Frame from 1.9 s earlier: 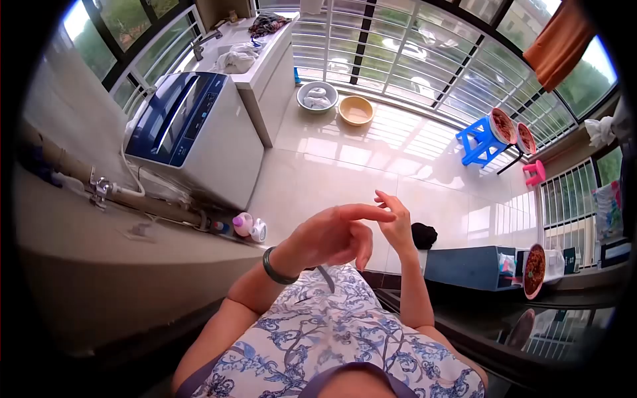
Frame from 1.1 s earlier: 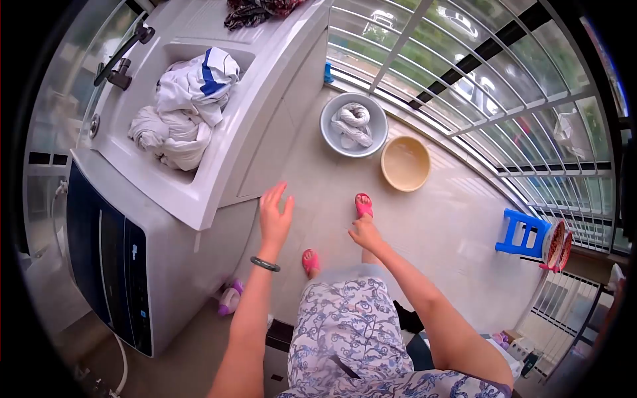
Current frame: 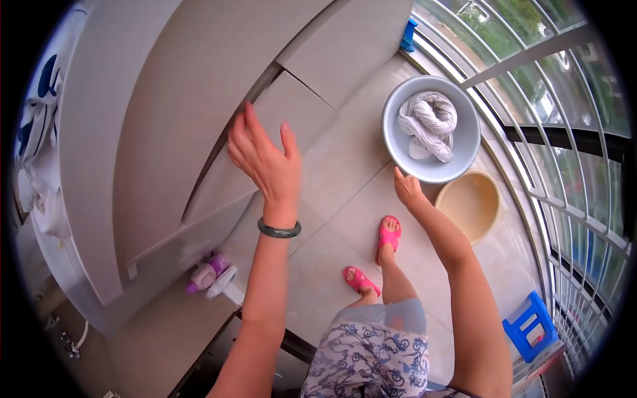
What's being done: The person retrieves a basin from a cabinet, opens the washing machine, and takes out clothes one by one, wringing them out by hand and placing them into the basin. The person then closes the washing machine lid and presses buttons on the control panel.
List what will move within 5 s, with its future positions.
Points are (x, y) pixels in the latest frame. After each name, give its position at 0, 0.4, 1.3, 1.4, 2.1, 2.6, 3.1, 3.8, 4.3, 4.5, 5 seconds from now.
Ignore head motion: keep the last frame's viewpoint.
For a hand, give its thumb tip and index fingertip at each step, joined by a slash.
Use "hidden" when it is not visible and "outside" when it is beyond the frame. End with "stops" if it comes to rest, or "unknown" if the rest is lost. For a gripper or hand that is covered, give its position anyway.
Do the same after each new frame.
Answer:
white cabinet door: (267, 144) (285, 222) (272, 237) (273, 241) (277, 254) stops
large yellow basin: hidden (257, 112) hidden hidden (251, 148) (264, 141) (274, 141) (282, 147) (323, 187) (349, 196) (386, 222)
white cloth bag: hidden hidden hidden hidden (272, 107) (272, 107) (267, 95) (297, 105) (324, 130) (293, 115) (277, 102)
left hand: (282, 125)/(249, 103) (319, 263)/(314, 254) (300, 305)/(294, 301) (299, 306)/(293, 303) (275, 312)/(274, 306) (275, 162)/(272, 152) (259, 105)/(253, 107) (323, 139)/(315, 133) (297, 128)/(294, 121) (258, 107)/(245, 100) (278, 229)/(267, 205)
right hand: (400, 183)/(397, 172) (366, 143)/(366, 141) (237, 75)/(249, 67) (238, 75)/(243, 65) (289, 146)/(288, 148) (298, 154)/(297, 153) (302, 152)/(299, 156) (330, 148)/(337, 162) (373, 187)/(373, 199) (390, 207)/(389, 215) (419, 249)/(419, 254)

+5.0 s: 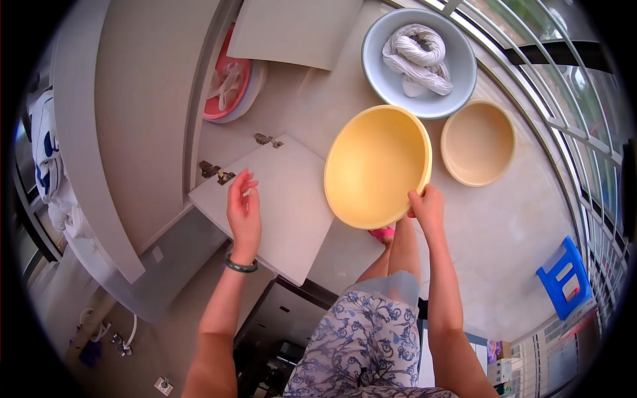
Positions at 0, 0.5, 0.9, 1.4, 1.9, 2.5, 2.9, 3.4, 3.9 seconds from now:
white cabinet door: (276, 206) (295, 179) (303, 103) (303, 103) (303, 103) hidden hidden hidden hidden
large yellow basin: (377, 166) (445, 252) (395, 231) (334, 190) (270, 238) stops
blue washing machine lid: (92, 270) (92, 270) (92, 270) (92, 270) (94, 272) (81, 235) (75, 223) (73, 217) (73, 217)
left hand: (254, 190)/(242, 171) (306, 274)/(315, 247) (315, 284)/(327, 281) (260, 345)/(265, 342) (172, 371)/(170, 366) (123, 341)/(121, 336) (120, 330)/(118, 326) (129, 329)/(127, 327) (107, 305)/(104, 301)
right hand: (414, 192)/(416, 197) (493, 302)/(492, 300) (435, 255)/(437, 255) (365, 218)/(375, 201) (103, 307)/(93, 304) (77, 272)/(74, 270) (74, 262)/(72, 265) (152, 186)/(151, 180) (134, 234)/(136, 234)

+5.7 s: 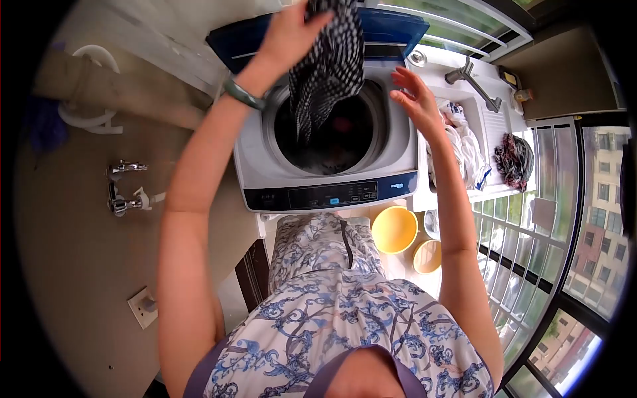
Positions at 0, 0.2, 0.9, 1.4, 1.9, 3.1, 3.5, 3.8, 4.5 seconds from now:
black and white checkered garment: (327, 62) (320, 121) (320, 114) (320, 108) (319, 126) (326, 127) (332, 131) (332, 132) (337, 121)
left hand: (326, 18)/(318, 10) (318, 108)/(316, 98) unknown
right hand: (389, 94)/(398, 69) (393, 131)/(400, 116) unknown

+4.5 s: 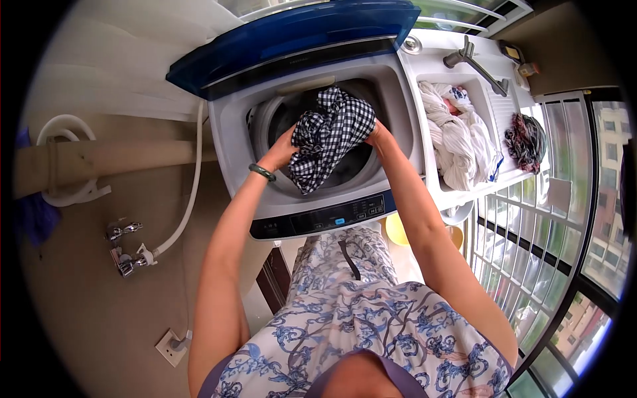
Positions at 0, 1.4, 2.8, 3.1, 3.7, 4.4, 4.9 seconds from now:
black and white checkered garment: (329, 137) (424, 226) (370, 224) hidden hidden hidden hidden
teal patterned garment: hidden hidden hidden hidden (321, 135) (365, 122) (331, 143)
left hand: (303, 147)/(305, 116) (337, 161)/(334, 153) (327, 192)/(330, 183) (287, 195)/(288, 185) (282, 191)/(283, 184) (330, 127)/(343, 122) (320, 138)/(313, 128)
right hand: (347, 111)/(339, 110) (429, 238)/(429, 232) (357, 150)/(357, 144) (322, 136)/(321, 131) (312, 124)/(313, 128) (381, 95)/(356, 88) (352, 129)/(357, 130)

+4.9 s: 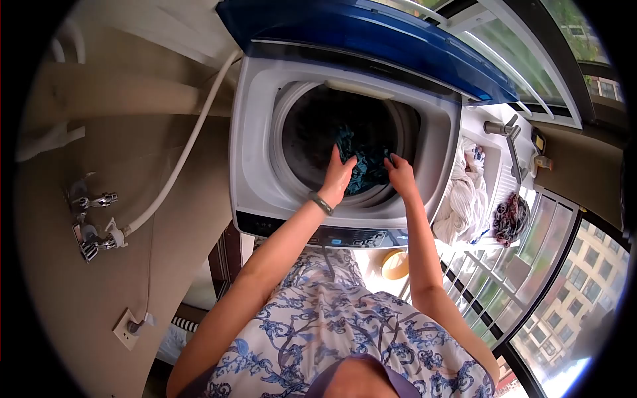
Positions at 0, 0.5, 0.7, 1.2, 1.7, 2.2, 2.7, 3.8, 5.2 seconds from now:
teal patterned garment: (358, 162) (371, 161) (368, 162) (340, 188) (345, 161) (343, 151) (344, 155) (323, 163) (504, 271)
left hand: (354, 155)/(347, 138) (335, 184)/(335, 151) (304, 177)/(303, 168) (346, 189)/(353, 181) (321, 159)/(323, 160) (337, 148)/(342, 137) (322, 145)/(312, 123) (316, 145)/(314, 141) unknown
right hand: (385, 157)/(387, 157) (404, 134)/(393, 127) (431, 138)/(420, 130) (366, 157)/(374, 163) (358, 168)/(346, 160) (363, 165)/(363, 161) (373, 159)/(375, 154) (326, 149)/(324, 145) (622, 229)/(618, 233)

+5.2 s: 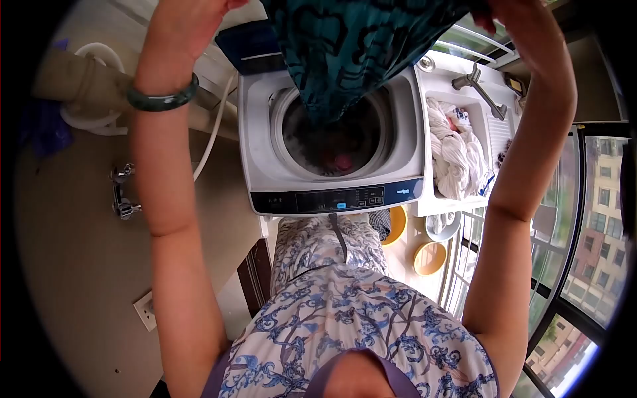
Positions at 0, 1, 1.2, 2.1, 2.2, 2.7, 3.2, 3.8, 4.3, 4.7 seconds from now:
teal patterned garment: (348, 48) (350, 76) (356, 101) (346, 81) (343, 105) (429, 17) (330, 107) (338, 123) (332, 126) (333, 112)
left hand: outside (332, 49)/(344, 36) (323, 107)/(319, 95) (308, 68)/(308, 65) (325, 103)/(325, 98) outside (307, 108)/(313, 121) (314, 118)/(335, 111) (340, 144)/(326, 130) (341, 138)/(332, 126)
right hand: outside (397, 63)/(387, 57) (408, 91)/(399, 86) (400, 64)/(390, 53) (369, 86)/(360, 79) (331, 96)/(348, 64) (345, 106)/(343, 91) (362, 106)/(335, 105) (331, 116)/(329, 107) (330, 115)/(339, 100)

